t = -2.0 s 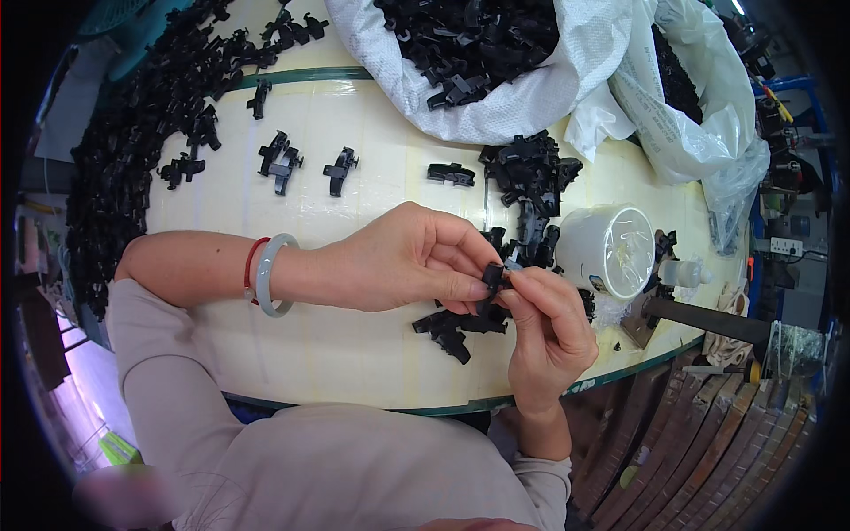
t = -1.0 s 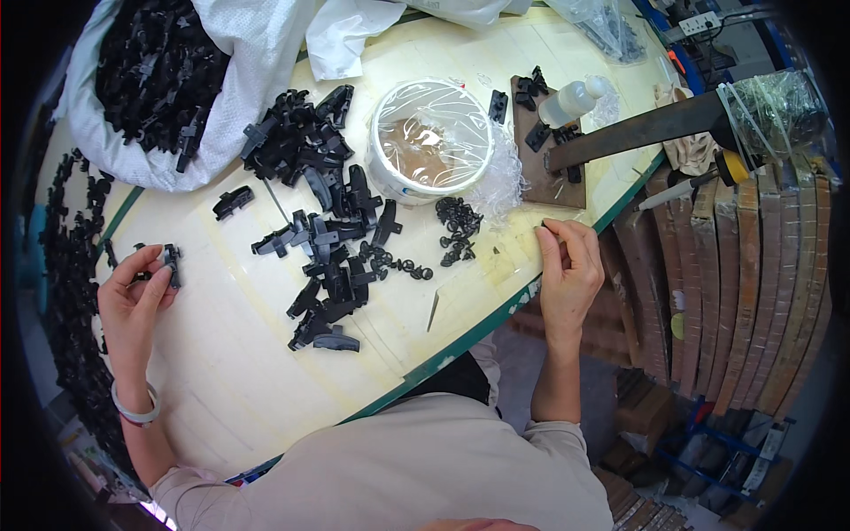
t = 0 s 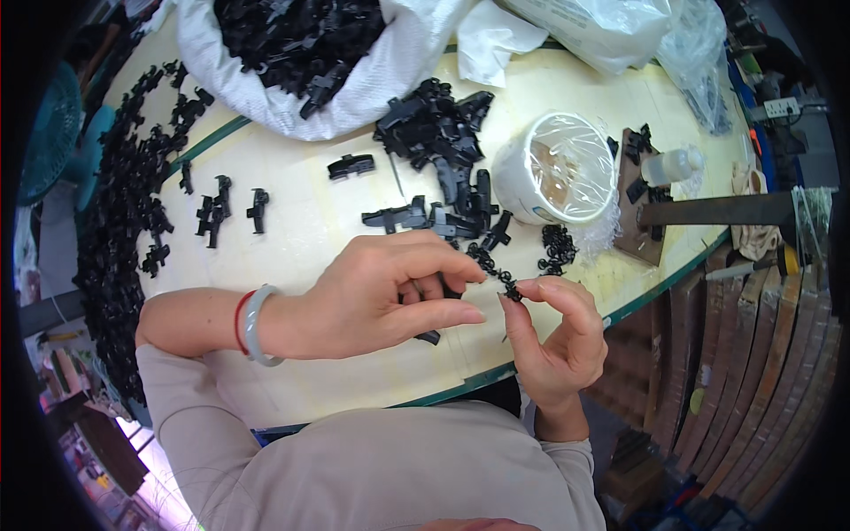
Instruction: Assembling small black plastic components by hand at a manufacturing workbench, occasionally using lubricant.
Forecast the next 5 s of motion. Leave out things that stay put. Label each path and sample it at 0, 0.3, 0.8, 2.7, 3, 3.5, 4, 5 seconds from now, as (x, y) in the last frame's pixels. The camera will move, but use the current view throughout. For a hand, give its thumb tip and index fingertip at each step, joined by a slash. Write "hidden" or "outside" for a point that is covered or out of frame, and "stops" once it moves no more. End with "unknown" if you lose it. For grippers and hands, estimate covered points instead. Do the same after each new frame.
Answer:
black plastic clip: (351, 166) (351, 166) (351, 166) (351, 166) (356, 166) (363, 166) (445, 248) (460, 263)
small black plastic wheel: (513, 293) (480, 289) (480, 283) (480, 288) (531, 272) (579, 180) (575, 222) (475, 250)
left hand: (458, 318)/(470, 281) (462, 312)/(470, 279) (465, 287)/(476, 291) (455, 294)/(458, 286) (410, 241)/(407, 204) (343, 180)/(350, 157) (438, 251)/(454, 232) (451, 269)/(473, 247)
right hand: (506, 301)/(542, 283) (485, 297)/(504, 290) (475, 302)/(534, 257) (479, 300)/(490, 284) (527, 281)/(539, 266) (587, 198)/(592, 181) (573, 237)/(582, 217) (481, 267)/(481, 252)

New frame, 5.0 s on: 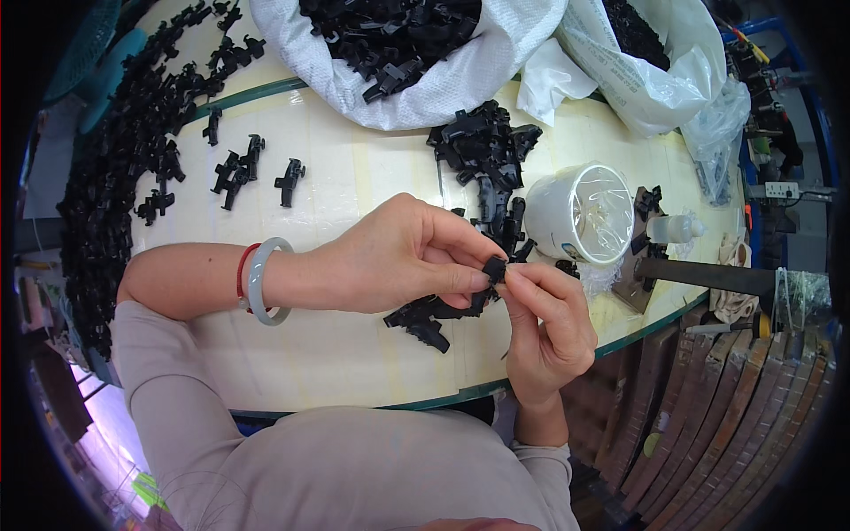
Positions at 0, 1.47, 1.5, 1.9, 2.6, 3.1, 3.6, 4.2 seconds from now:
black plastic clip: (489, 279) hidden hidden (390, 318) stops
black plastic clip: hidden (420, 281) (424, 281) (421, 285) (431, 266) (437, 262) (449, 263) (449, 263)
small black plastic wheel: (505, 269) (546, 310) (548, 309) (557, 306) (563, 298) (610, 273) (605, 231) (608, 253)
left hand: (480, 283)/(499, 266) (413, 300)/(418, 274) (413, 300)/(419, 274) (411, 286)/(420, 272) (416, 279)/(436, 270) (417, 276)/(437, 257) (419, 267)/(445, 254) (433, 272)/(453, 253)
right hand: (504, 286)/(513, 273) (553, 321)/(553, 296) (554, 320)/(553, 295) (562, 315)/(562, 291) (565, 310)/(570, 283) (603, 282)/(622, 270) (606, 246)/(616, 227) (598, 266)/(612, 245)

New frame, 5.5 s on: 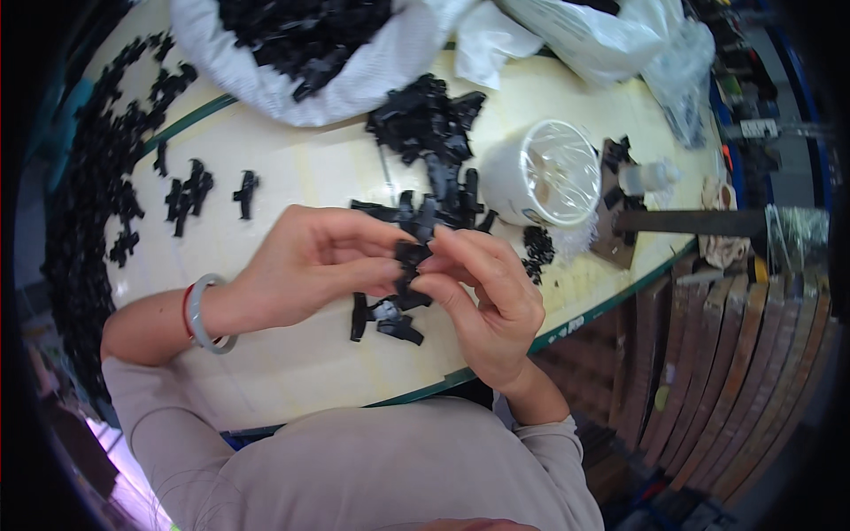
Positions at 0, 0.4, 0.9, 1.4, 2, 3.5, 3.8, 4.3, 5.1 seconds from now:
black plastic clip: (359, 316) (359, 316) (359, 316) (359, 316) (359, 316) (359, 316) (359, 316) (359, 316) (340, 314)
black plastic clip: (409, 265) (262, 190) (262, 191) (262, 192) (262, 192) (262, 192) (262, 192) (257, 160) (247, 168)
black plastic clip: (375, 210) (375, 210) (375, 210) (369, 226) (385, 246) (414, 257) (409, 261) (265, 210) (265, 210)
small black plastic wheel: hidden (522, 263) (552, 289) (530, 281) (566, 187) (434, 247) hidden hidden hidden
left hand: (386, 269)/(405, 243) (247, 197)/(254, 170) (302, 229)/(306, 186) (355, 240)/(368, 222) (371, 254)/(395, 232) (408, 263)/(432, 252) (401, 273)/(422, 260) (263, 213)/(268, 178) (320, 313)/(353, 293)
right hand: (435, 279)/(447, 253) (529, 278)/(539, 262) (551, 295)/(554, 282) (529, 298)/(537, 275) (576, 203)/(581, 183) (439, 263)/(440, 246) (430, 268)/(431, 248) (586, 260)/(592, 245) (541, 294)/(551, 273)

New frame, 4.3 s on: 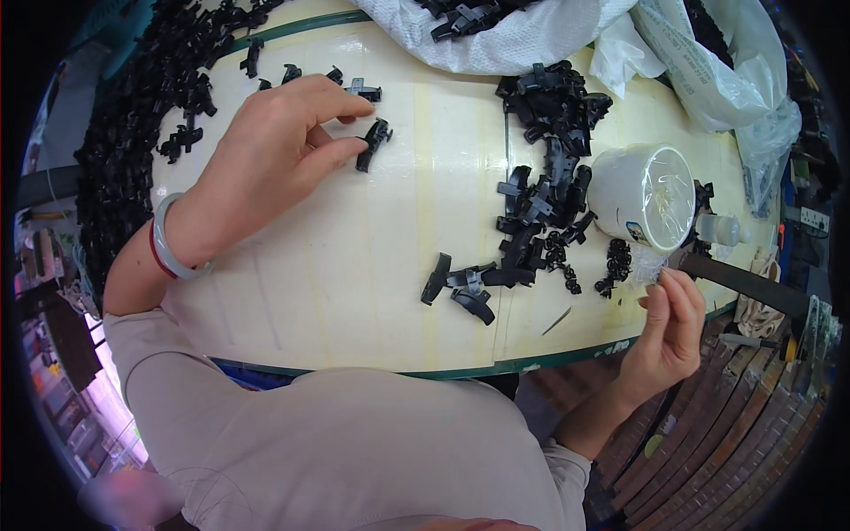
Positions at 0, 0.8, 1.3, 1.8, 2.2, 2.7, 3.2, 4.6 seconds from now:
black plastic clip: (436, 277) (411, 276) (422, 243) (422, 209) hidden hidden hidden hidden
black plastic clip: hidden hidden hidden hidden hidden (509, 238) (525, 240) (515, 267)
small black plastic wheel: hidden (602, 290) (594, 290) (619, 300) (614, 299) (606, 298) (599, 296) (656, 210)
left hand: (351, 150)/(366, 114) (386, 270)/(428, 257) (420, 257)/(474, 210) (456, 257)/(471, 240) (470, 254)/(502, 256) (462, 240)/(496, 237) (500, 249)/(523, 252) (501, 267)/(521, 262)
right hand: (652, 288)/(662, 275) (603, 307)/(618, 290) (582, 308)/(593, 300) (613, 305)/(626, 297) (623, 308)/(633, 296) (566, 292)/(583, 277) (592, 304)/(606, 296) (661, 225)/(671, 207)

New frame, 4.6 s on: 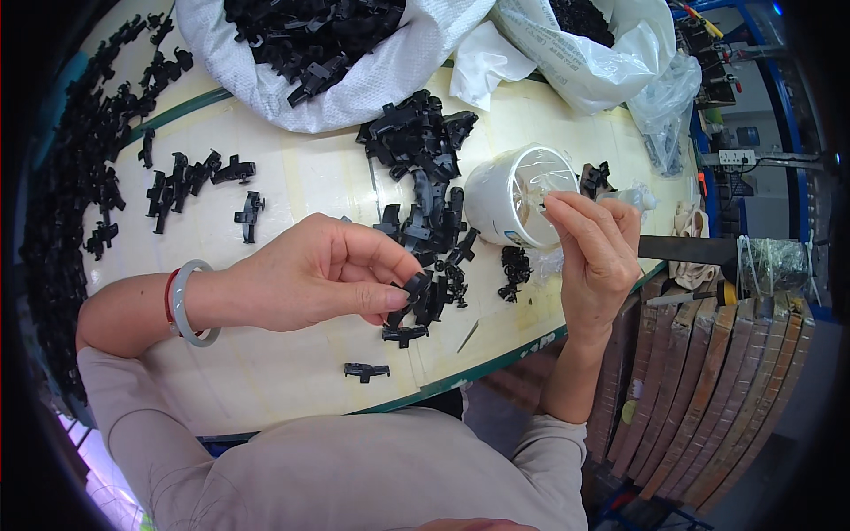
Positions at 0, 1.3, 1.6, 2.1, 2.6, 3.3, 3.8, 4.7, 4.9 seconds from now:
black plastic clip: (250, 216) (250, 216) (250, 216) (250, 216) (250, 216) (235, 184) (231, 182) (224, 178) (224, 178)
black plastic clip: (409, 296) (418, 295) (414, 303) (419, 289) (375, 293) (259, 236) stops
black plastic clip: hidden (336, 221) (336, 221) (336, 221) (336, 221) (336, 221) (333, 215) (371, 316) (372, 310)
small black plastic wheel: (543, 207) (441, 274) (433, 277) (438, 276) hidden hidden hidden hidden hidden
small black plastic wheel: hidden hidden hidden hidden hidden (523, 308) (523, 297) (557, 284) (580, 255)
left hand: (394, 300)/(413, 290) (412, 291)/(431, 280) (406, 297)/(427, 286) (402, 291)/(423, 272) (360, 291)/(380, 275) (253, 240)/(259, 215) (321, 231)/(329, 209) (377, 317)/(391, 304) (369, 322)/(386, 311)
right hand: (553, 219)/(556, 201) (444, 293)/(450, 276) (438, 302)/(441, 284) (437, 307)/(446, 273) (462, 319)/(476, 303) (525, 318)/(527, 303) (528, 309)/(529, 278) (551, 299)/(564, 280) (576, 270)/(590, 250)

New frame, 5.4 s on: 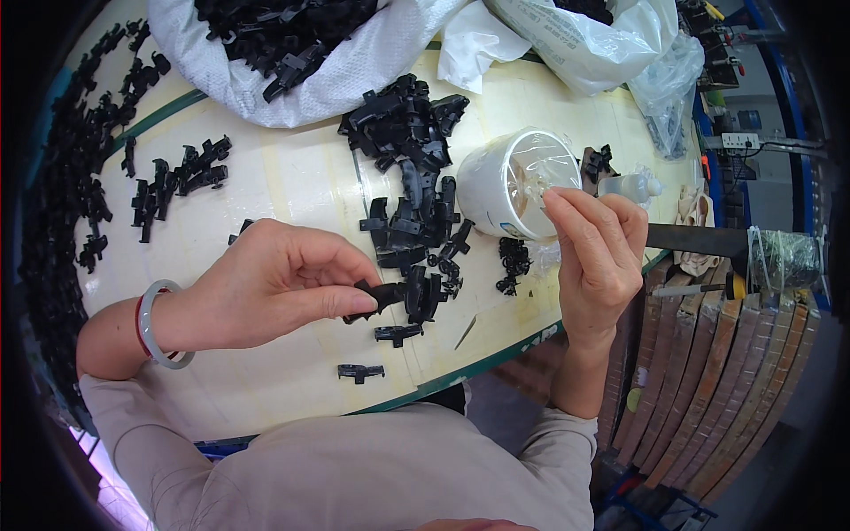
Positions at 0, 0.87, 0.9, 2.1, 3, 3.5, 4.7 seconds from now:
black plastic clip: (375, 297) (401, 284) (401, 283) (257, 223) (243, 219) stops
black plastic clip: (360, 372) (360, 372) (360, 372) (360, 372) (381, 375) (348, 324) (402, 302)
small black plastic wheel: (543, 194) (440, 269) (437, 270) hidden hidden hidden hidden
small black plastic wheel: hidden hidden hidden (507, 286) (483, 295) (545, 285) (431, 281)
left hand: (361, 311)/(375, 290) (385, 284)/(406, 274) (384, 283)/(405, 274) (241, 230)/(248, 203) (359, 380)/(372, 369) (358, 345)/(371, 324) (381, 303)/(405, 292)
right hand: (554, 218)/(555, 196) (448, 280)/(447, 262) (445, 279)/(444, 262) (512, 302)/(522, 283) (479, 307)/(486, 296) (536, 295)/(552, 278) (435, 290)/(434, 275)

